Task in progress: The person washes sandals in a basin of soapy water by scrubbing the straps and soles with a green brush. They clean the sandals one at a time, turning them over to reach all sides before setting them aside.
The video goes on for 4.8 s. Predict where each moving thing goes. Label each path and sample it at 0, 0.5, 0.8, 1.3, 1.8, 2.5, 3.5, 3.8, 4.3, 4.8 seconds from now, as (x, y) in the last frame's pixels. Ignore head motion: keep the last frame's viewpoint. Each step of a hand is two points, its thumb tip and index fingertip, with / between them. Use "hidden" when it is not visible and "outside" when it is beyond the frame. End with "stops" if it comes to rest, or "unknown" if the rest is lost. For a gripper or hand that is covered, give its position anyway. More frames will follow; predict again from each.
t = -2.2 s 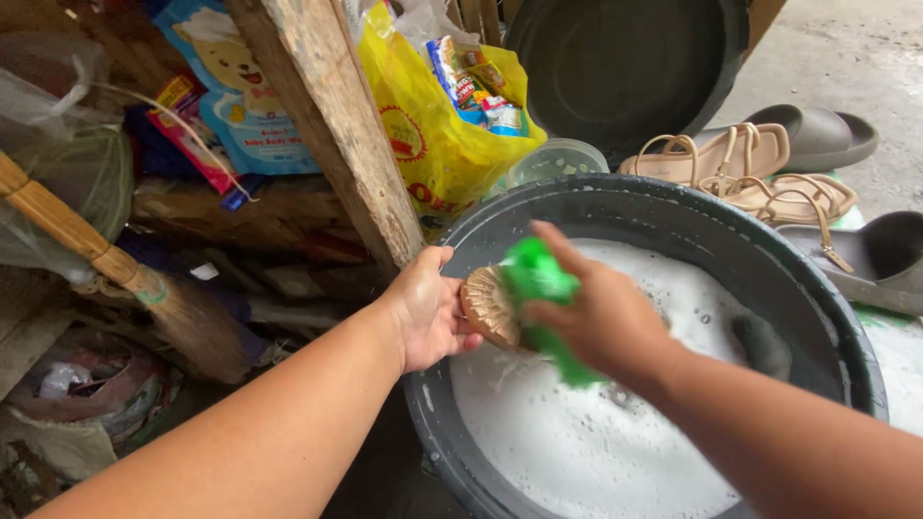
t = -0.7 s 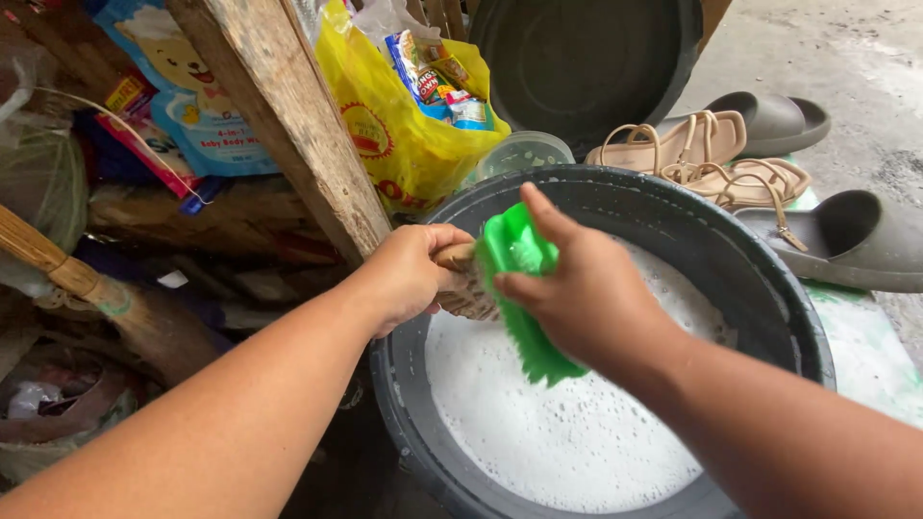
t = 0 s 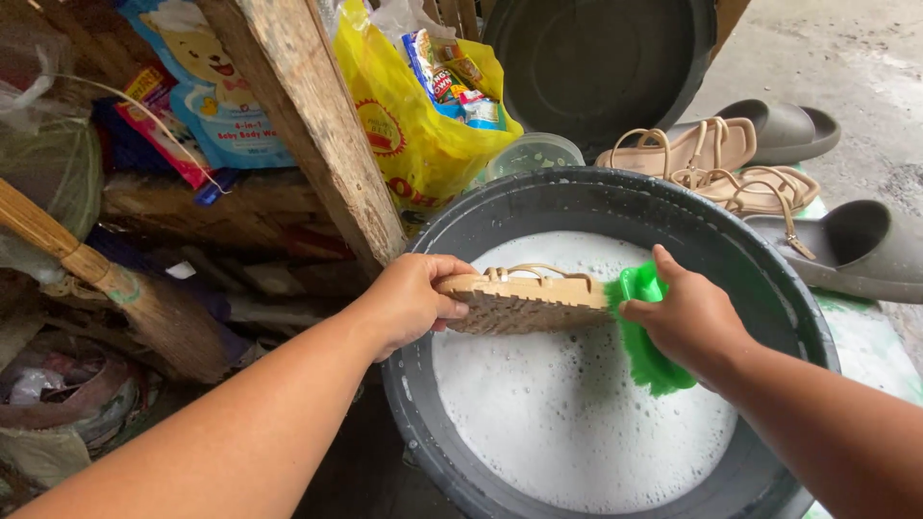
beige strappy sandal: (526, 301) (518, 303) (530, 316) (538, 314) (508, 331) (460, 311) (518, 286) (532, 281) (528, 299) (530, 311)
green scrub brush: (646, 326) (637, 321) (673, 320) (666, 297) (616, 348) (507, 325) (563, 239) (591, 239) (555, 247) (590, 294)
left hand: (463, 312)/(480, 284) (459, 308)/(465, 285) (454, 257)/(461, 286) (461, 287)/(469, 260) (430, 324)/(445, 300) (465, 301)/(466, 282) (490, 240)/(489, 221) (512, 231)/(512, 213) (511, 230)/(518, 212) (487, 228)/(515, 213)
right hand: (604, 306)/(638, 235) (610, 310)/(640, 235) (648, 314)/(685, 242) (640, 284)/(657, 220) (572, 317)/(580, 295) (491, 305)/(500, 271) (544, 244)/(554, 199) (557, 234)/(563, 194) (528, 250)/(526, 193) (554, 260)/(552, 234)

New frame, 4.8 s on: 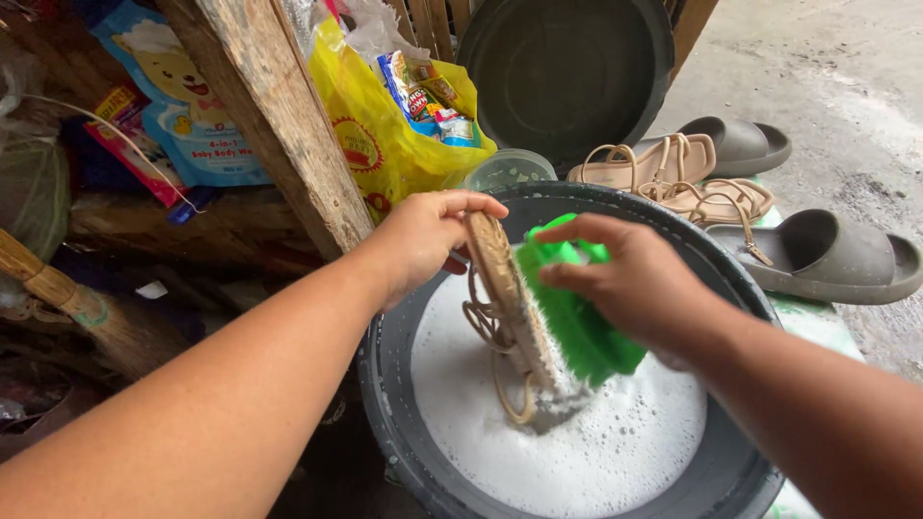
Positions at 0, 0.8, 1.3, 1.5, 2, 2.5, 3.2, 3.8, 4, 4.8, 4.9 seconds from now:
beige strappy sandal: (519, 317) (482, 300) (502, 295) (473, 305) (490, 302) (480, 304) (501, 322) (526, 321) (509, 336) (456, 325) (489, 338)
green scrub brush: (577, 300) (515, 263) (561, 275) (506, 263) (571, 316) (551, 314) (574, 306) (487, 352) (612, 345) (499, 352) (572, 371)
left hand: (477, 236)/(504, 222) (486, 268)/(491, 229) (484, 277)/(492, 223) (483, 275)/(495, 228) (462, 302)/(472, 253) (455, 304)/(465, 260) (451, 303)/(453, 300) (439, 297)/(459, 309) (435, 300)/(452, 309) (431, 292)/(452, 306) (431, 293)/(451, 305)
right hand: (542, 267)/(540, 243) (487, 251)/(492, 208) (515, 246)/(522, 211) (485, 249)/(493, 209) (546, 300)/(554, 275) (525, 299)/(533, 270) (555, 322)/(548, 279) (476, 351)/(473, 309) (576, 327)/(581, 301) (486, 349)/(499, 314) (541, 351)/(557, 322)

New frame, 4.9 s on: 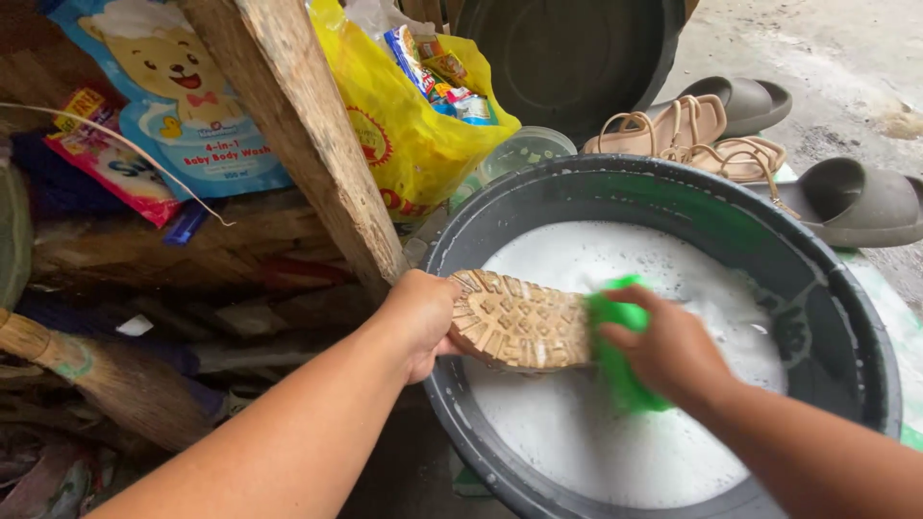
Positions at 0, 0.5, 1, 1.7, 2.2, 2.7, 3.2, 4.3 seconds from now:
beige strappy sandal: (526, 321) (527, 324) (520, 291) (531, 297) (545, 349) (562, 326) (520, 312) (571, 319)
green scrub brush: (623, 343) (626, 332) (591, 268) (634, 318) (705, 319) (608, 230) (591, 303) (669, 323)
left hand: (457, 281)/(478, 291) (480, 282)/(488, 293) (499, 290)/(513, 254) (477, 296)/(478, 269) (474, 294)/(465, 268) (473, 290)/(485, 266) (497, 315)/(500, 296) (533, 327)/(519, 312)
right hand: (587, 327)/(597, 294) (611, 322)/(614, 285) (583, 270)/(588, 219) (597, 298)/(603, 272) (699, 370)/(675, 318) (602, 246)/(589, 191) (563, 295)/(563, 266) (645, 306)/(637, 281)

